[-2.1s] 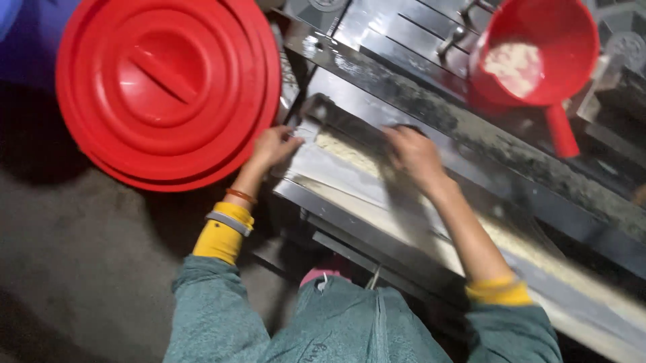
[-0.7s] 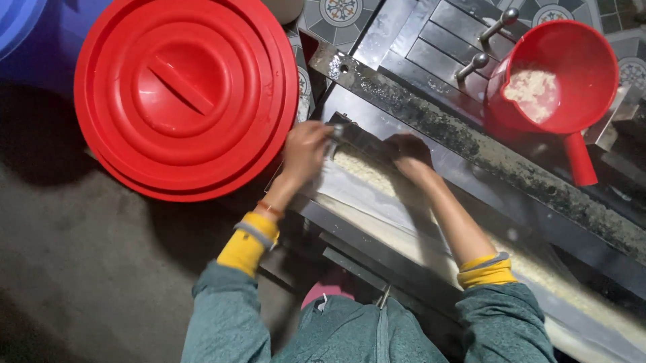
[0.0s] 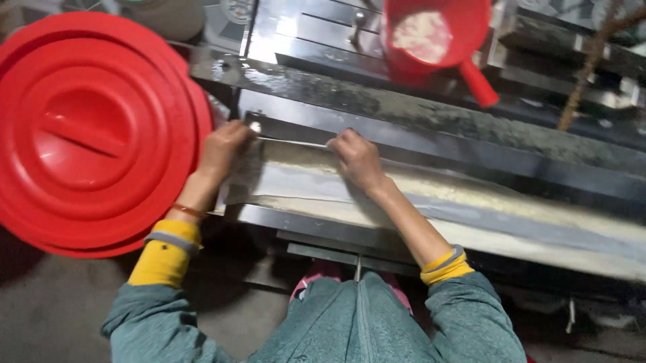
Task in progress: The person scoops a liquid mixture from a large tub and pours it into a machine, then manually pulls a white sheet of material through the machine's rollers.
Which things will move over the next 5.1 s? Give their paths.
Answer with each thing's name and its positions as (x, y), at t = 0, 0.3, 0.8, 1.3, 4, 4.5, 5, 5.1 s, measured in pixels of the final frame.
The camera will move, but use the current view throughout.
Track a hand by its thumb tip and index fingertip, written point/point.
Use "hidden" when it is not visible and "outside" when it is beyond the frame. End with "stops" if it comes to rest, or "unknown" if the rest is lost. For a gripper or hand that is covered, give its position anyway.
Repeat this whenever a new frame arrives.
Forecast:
long white lining cloth: (439, 197) (443, 193) (452, 200) (448, 202) (399, 208) (440, 208) (415, 168) (398, 161)
left hand: (250, 135)/(252, 132) (239, 141)/(239, 143) (227, 163)/(228, 163) (213, 165)/(214, 167) unknown
right hand: (339, 152)/(334, 144) (479, 188)/(475, 182) (515, 235)/(507, 226) (516, 242)/(513, 224) outside unknown

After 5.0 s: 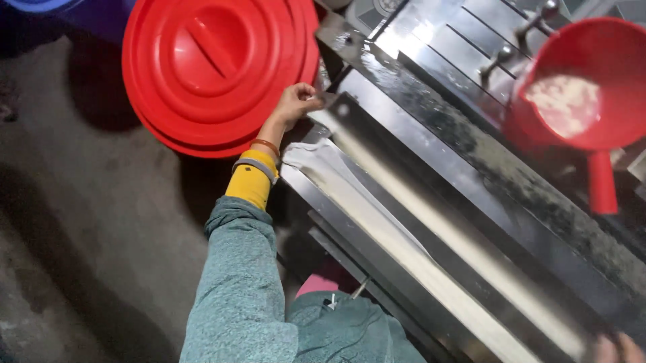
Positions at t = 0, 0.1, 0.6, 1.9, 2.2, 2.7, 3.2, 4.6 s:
long white lining cloth: (454, 230) (444, 215) (333, 131) (481, 276) stops
long white lining cloth: (419, 267) (419, 267) (419, 267) (319, 151) (311, 148) (447, 290) (459, 313) (462, 307)
left hand: (323, 104)/(315, 96) (313, 97)/(303, 91) (323, 118)/(320, 104) (290, 149)/(280, 143) (275, 134)/(273, 129) (317, 180)/(318, 177) (334, 194)/(331, 178) (296, 159)/(300, 150)
right hand: (588, 320)/(600, 312) (554, 292)/(562, 281) (342, 150)/(327, 137) (310, 177)/(296, 167) (304, 176)/(291, 165) (359, 215)/(343, 197) (410, 291)/(409, 272) (382, 224)/(388, 218)

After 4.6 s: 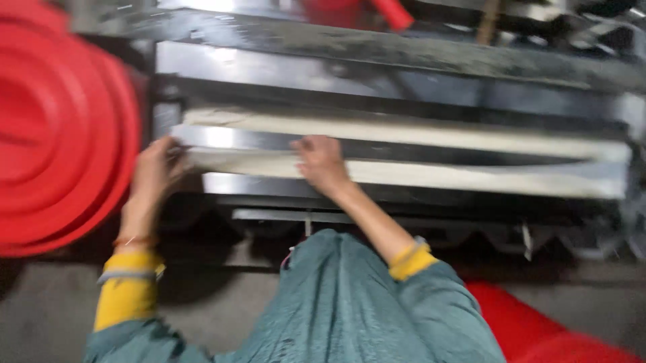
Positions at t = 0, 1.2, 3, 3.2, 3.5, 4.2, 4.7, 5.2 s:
red plastic scoop with handle: (348, 10) (348, 10) (348, 10) (348, 10) (348, 10) outside (433, 157) (359, 159)
long white lining cloth: (404, 173) (348, 194) (385, 181) stops
right hand: (297, 156)/(298, 147) (635, 257)/(634, 255) unknown

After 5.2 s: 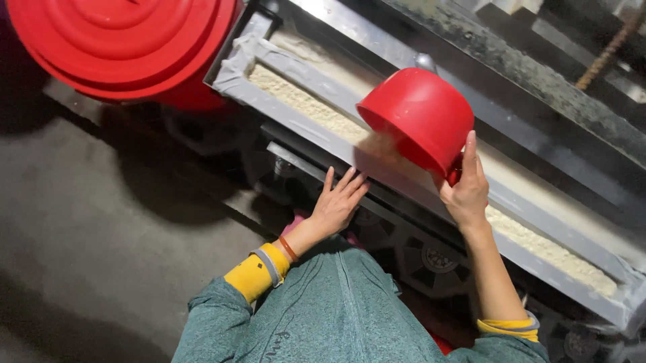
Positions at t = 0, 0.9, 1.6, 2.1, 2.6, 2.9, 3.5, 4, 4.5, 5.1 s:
red plastic scoop with handle: (419, 121) (299, 16) outside (138, 25) (123, 46) (141, 57) outside (261, 15) (366, 80) (327, 42)
large round red tub lid: (121, 25) outside outside outside outside outside outside outside outside outside
left hand: (355, 206)/(368, 183) (163, 104)/(154, 63) outside outside outside outside outside (123, 42)/outside (198, 90)/(187, 46) (183, 77)/(186, 44)
right hand: (433, 169)/(475, 134) (297, 87)/(311, 77) outside (161, 47)/(163, 15) (128, 47)/(147, 57) (153, 66)/(158, 48) outside (287, 57)/(296, 60) (376, 124)/(386, 120) (347, 87)/(367, 75)

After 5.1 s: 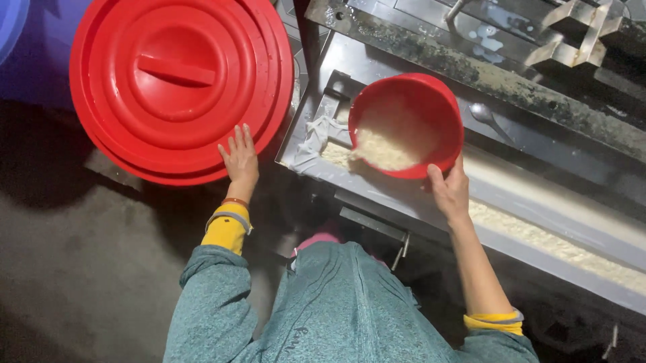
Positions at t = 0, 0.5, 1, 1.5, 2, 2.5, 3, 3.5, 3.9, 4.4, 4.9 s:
red plastic scoop with handle: (407, 125) (434, 135) (505, 162) (578, 197) (638, 223) outside outside outside outside (641, 244) (540, 200)
left hand: (243, 155)/(246, 126) (242, 173)/(223, 143) (307, 216)/(291, 190) (322, 262)/(303, 244) (391, 264)/(381, 245) (522, 298)/(523, 278) (574, 305)/(583, 285) (560, 302)/(567, 279) (550, 302)/(560, 281) (508, 286)/(520, 262) (436, 253)/(443, 226)
right hand: (430, 163)/(445, 147) (459, 177)/(490, 147) (542, 205)/(571, 173) (616, 239)/outside outside outside outside outside outside outside (555, 241)/(605, 214)

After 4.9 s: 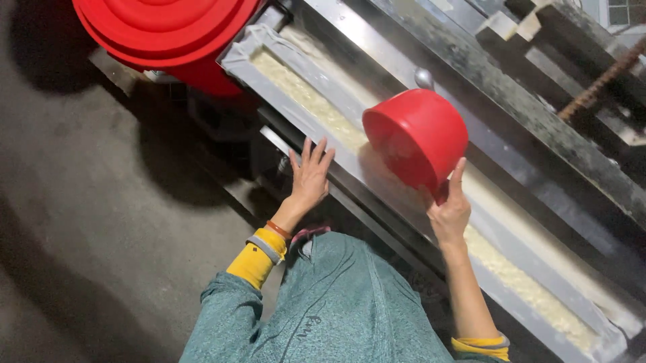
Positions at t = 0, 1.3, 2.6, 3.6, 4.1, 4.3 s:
red plastic scoop with handle: (416, 138) (289, 45) (273, 26) outside outside (480, 12)
long white lining cloth: (419, 197) (419, 197) (419, 197) (419, 197) (361, 148) (367, 161)
left hand: (322, 180)/(332, 152) (291, 153)/(300, 129) (281, 145)/(288, 133) (246, 80)/(254, 57) (267, 50)/(280, 41) (268, 50)/(278, 47)
right hand: (421, 188)/(464, 161) (304, 100)/(316, 59) (316, 78)/(309, 37) (412, 4)/(419, 1) unknown

